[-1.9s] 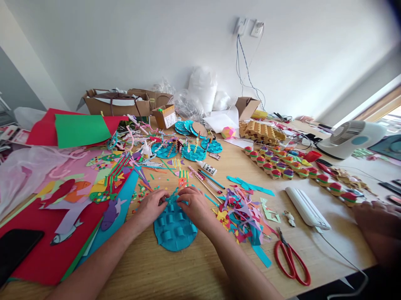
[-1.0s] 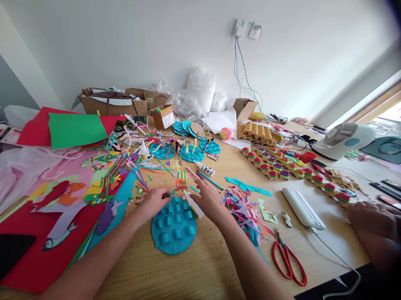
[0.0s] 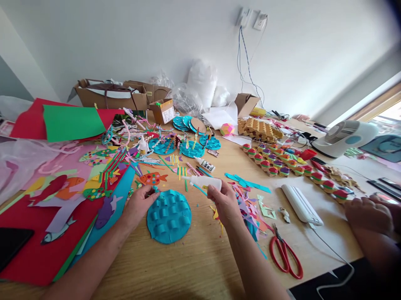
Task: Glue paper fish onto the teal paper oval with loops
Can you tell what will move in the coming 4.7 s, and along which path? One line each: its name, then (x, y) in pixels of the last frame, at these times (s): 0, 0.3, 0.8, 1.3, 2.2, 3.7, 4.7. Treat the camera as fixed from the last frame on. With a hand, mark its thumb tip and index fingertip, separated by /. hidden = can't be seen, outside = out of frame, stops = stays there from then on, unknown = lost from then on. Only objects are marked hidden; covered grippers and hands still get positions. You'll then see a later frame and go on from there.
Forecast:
small white glue bottle: (207, 183) (193, 182) (172, 185) (168, 185) (166, 187) (172, 182) (170, 185)
orange dotted paper fish with teal strip: (152, 178) (141, 175) (135, 179) (134, 180) (127, 181) (131, 188) (140, 183)
left hand: (160, 192)/(159, 194) (155, 189)/(155, 188) (149, 188)/(148, 188) (148, 189)/(148, 187) (145, 190)/(145, 192) (148, 197)/(145, 200) (137, 201)/(137, 196)
right hand: (209, 185)/(208, 182) (193, 181)/(195, 177) (166, 190)/(173, 186) (163, 188)/(169, 185) (162, 188)/(169, 189) (169, 183)/(174, 182) (166, 188)/(171, 185)

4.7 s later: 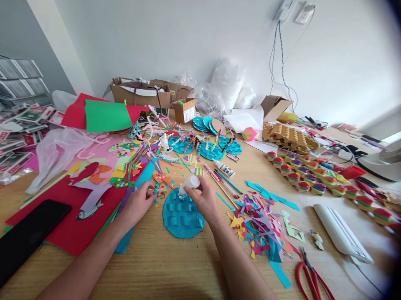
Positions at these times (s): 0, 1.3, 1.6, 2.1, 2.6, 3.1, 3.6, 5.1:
left hand: (156, 196)/(156, 191) (168, 205)/(178, 205) (169, 206)/(179, 203) (168, 204)/(177, 204) stops

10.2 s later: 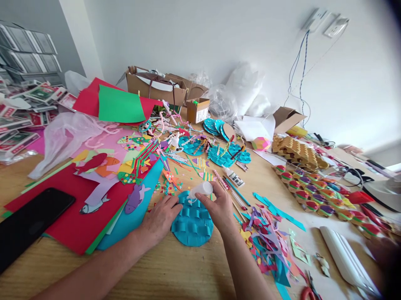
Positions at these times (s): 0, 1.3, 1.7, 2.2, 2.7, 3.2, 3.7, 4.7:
small white glue bottle: (202, 190) (203, 191) (206, 190) (215, 188) (217, 191) stops
right hand: (196, 193)/(202, 190) (197, 192)/(203, 192) (199, 192)/(204, 191) (210, 191)/(214, 191) (211, 193)/(216, 192) stops

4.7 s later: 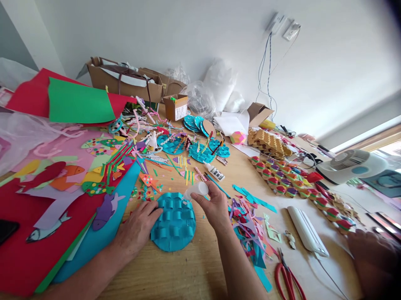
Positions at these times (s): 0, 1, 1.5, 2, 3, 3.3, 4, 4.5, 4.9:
small white glue bottle: (198, 190) (200, 190) (199, 192) (199, 191) (201, 189) (221, 193) (263, 219) (228, 208) (223, 211)
left hand: (147, 216)/(163, 213) (148, 216)/(163, 212) (148, 216)/(163, 212) (149, 215)/(162, 212) (148, 215)/(162, 212) (148, 214)/(163, 210) (204, 235)/(220, 212) (215, 236)/(224, 217) (151, 197)/(153, 198)
right hand: (190, 193)/(197, 192) (190, 194)/(197, 193) (190, 193)/(195, 192) (195, 189)/(199, 185) (202, 184)/(203, 179) (216, 185)/(215, 182) (225, 208)/(224, 205) (215, 210)/(213, 208) (214, 210)/(212, 203)

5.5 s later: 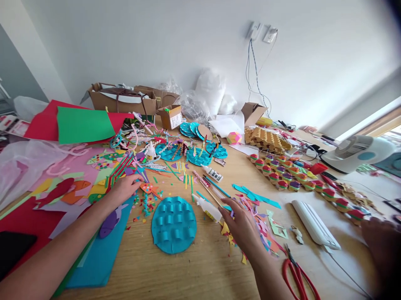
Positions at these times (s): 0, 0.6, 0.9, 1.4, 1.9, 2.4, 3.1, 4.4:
orange dotted paper fish with teal strip: (148, 189) (147, 185) (156, 177) (166, 179) (187, 177) (184, 188) (189, 183) (179, 189)
left hand: (142, 183)/(144, 184) (144, 178)/(142, 181) (147, 174)/(147, 175) (159, 179)/(160, 180) (170, 203)/(169, 208) (172, 203)/(169, 209) (172, 204)/(169, 208) (173, 206)/(173, 215)
right hand: (220, 207)/(218, 200) (205, 211)/(201, 210) (168, 204)/(166, 202) (152, 208)/(162, 207) (166, 197)/(167, 200) (169, 202)/(169, 204) (173, 201)/(170, 199) (177, 202)/(170, 207)

